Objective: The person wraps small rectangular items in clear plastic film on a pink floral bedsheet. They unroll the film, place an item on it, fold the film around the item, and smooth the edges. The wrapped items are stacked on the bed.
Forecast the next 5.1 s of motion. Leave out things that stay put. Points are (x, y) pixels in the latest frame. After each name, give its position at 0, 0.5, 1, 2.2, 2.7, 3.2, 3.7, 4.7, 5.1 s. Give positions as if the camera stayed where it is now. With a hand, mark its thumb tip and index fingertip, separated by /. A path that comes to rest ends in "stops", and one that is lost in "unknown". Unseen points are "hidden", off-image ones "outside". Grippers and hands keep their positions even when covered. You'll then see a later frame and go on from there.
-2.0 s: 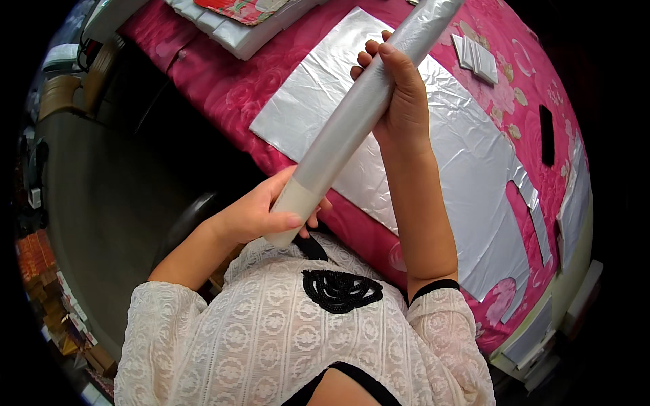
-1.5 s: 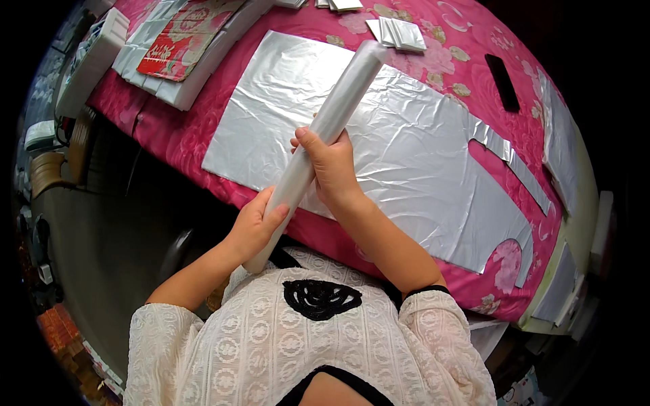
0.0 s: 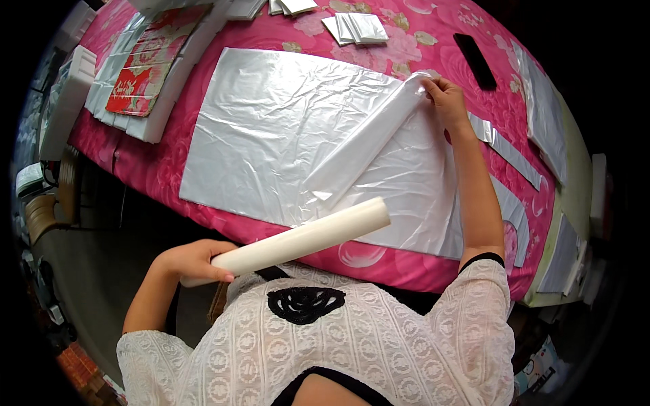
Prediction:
white plastic pipe: (288, 247) (332, 175) (329, 186) (348, 95) stops
translucent plastic apron: (370, 140) (341, 146) (334, 144) (325, 207) (337, 140) (337, 139) (328, 210) (338, 184) (315, 180)
left hand: (235, 282)/(245, 263) (318, 255)/(330, 202) (334, 271)/(337, 219) (306, 207)/(322, 173) (328, 194)/(330, 152) (319, 170)/(324, 159) (312, 234)/(321, 205) (354, 207)/(335, 146) (268, 243)/(273, 239)
right hand: (422, 79)/(421, 85) (367, 84)/(368, 89) (348, 199)/(333, 173) (345, 190)/(335, 177) (342, 159)/(353, 141) (359, 155)/(339, 135) (345, 214)/(336, 204) (345, 181)/(355, 173) (281, 192)/(281, 158)

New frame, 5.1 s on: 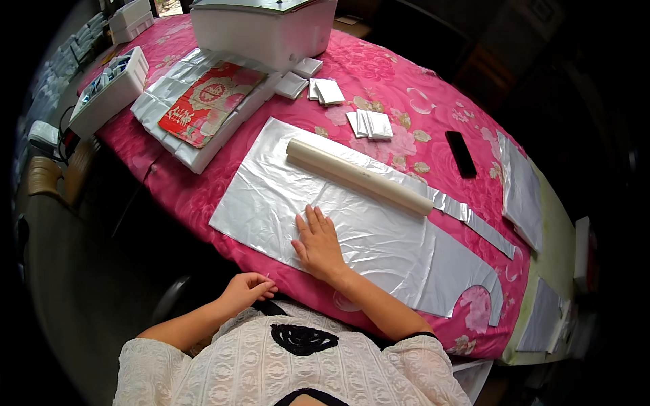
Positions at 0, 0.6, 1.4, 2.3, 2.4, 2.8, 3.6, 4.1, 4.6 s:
translucent plastic apron: (321, 240) (333, 180) (375, 116) hidden hidden hidden hidden hidden hidden
stack of folded plastic aprons: (370, 125) (370, 125) (375, 115) (351, 114) stops
stack of folded plastic aprons: (326, 91) (326, 91) (326, 91) (326, 91) (327, 91) (321, 78) (309, 192) (310, 197) (333, 155)
left hand: (271, 283)/(276, 282) (288, 196)/(290, 180) (365, 118)/(366, 109) (321, 110)/(310, 101) (323, 107)/(311, 99) (322, 96)/(305, 86) (320, 225)/(305, 184) (314, 222)/(311, 183) (307, 210)/(294, 168)
right hand: (292, 243)/(297, 217) (347, 185)/(347, 181) (365, 126)/(382, 109) (343, 94)/(357, 95) (334, 94)/(348, 95) (318, 91)/(319, 89) (307, 218)/(309, 189) (311, 216)/(312, 194) (338, 187)/(339, 179)

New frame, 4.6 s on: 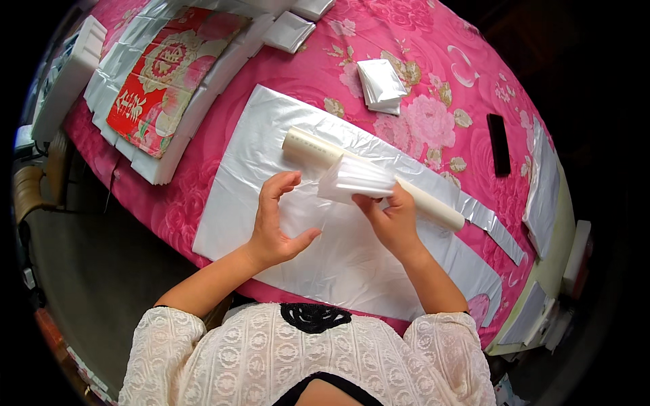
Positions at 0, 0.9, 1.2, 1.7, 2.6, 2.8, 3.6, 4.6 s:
stack of folded plastic aprons: (381, 84) (381, 84) (375, 86) (292, 60) (310, 84) stops
stack of folded plastic aprons: (357, 179) (319, 45) stops
left hand: (314, 227)/(295, 177) (291, 208)/(278, 169) (290, 206)/(280, 168) (315, 93)/(299, 59) (306, 97)/(302, 75) (306, 96)/(303, 78) unknown
right hand: (355, 197)/(357, 186) (375, 53)/(394, 64) (380, 91)/(397, 96) (321, 73)/(325, 56) (314, 100)/(312, 84) (316, 98)/(312, 83) (320, 97)/(314, 86) (337, 96)/(332, 67)

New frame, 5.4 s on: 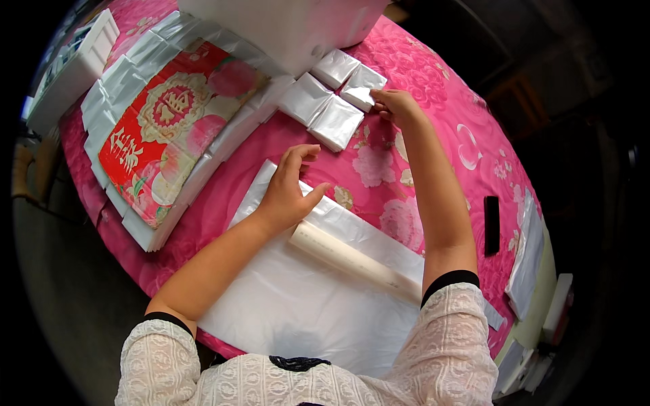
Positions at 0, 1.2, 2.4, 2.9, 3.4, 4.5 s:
white plastic pipe: (363, 268) (382, 323) (392, 334) (405, 358) (405, 358) (409, 365)
translucent plastic apron: (335, 294) (335, 294) (358, 317) (388, 368) (388, 342) (377, 333)
left hand: (325, 186)/(317, 148) (377, 363)/(399, 333) (281, 287)/(279, 284) (366, 376)/(351, 366) (306, 281)/(289, 279) (373, 344)/(399, 332)
right hand: (372, 89)/(370, 93) (409, 349)/(423, 331) (357, 391)/(374, 386) (353, 391)/(366, 375) (464, 357)/(462, 356) (359, 395)/(367, 392)

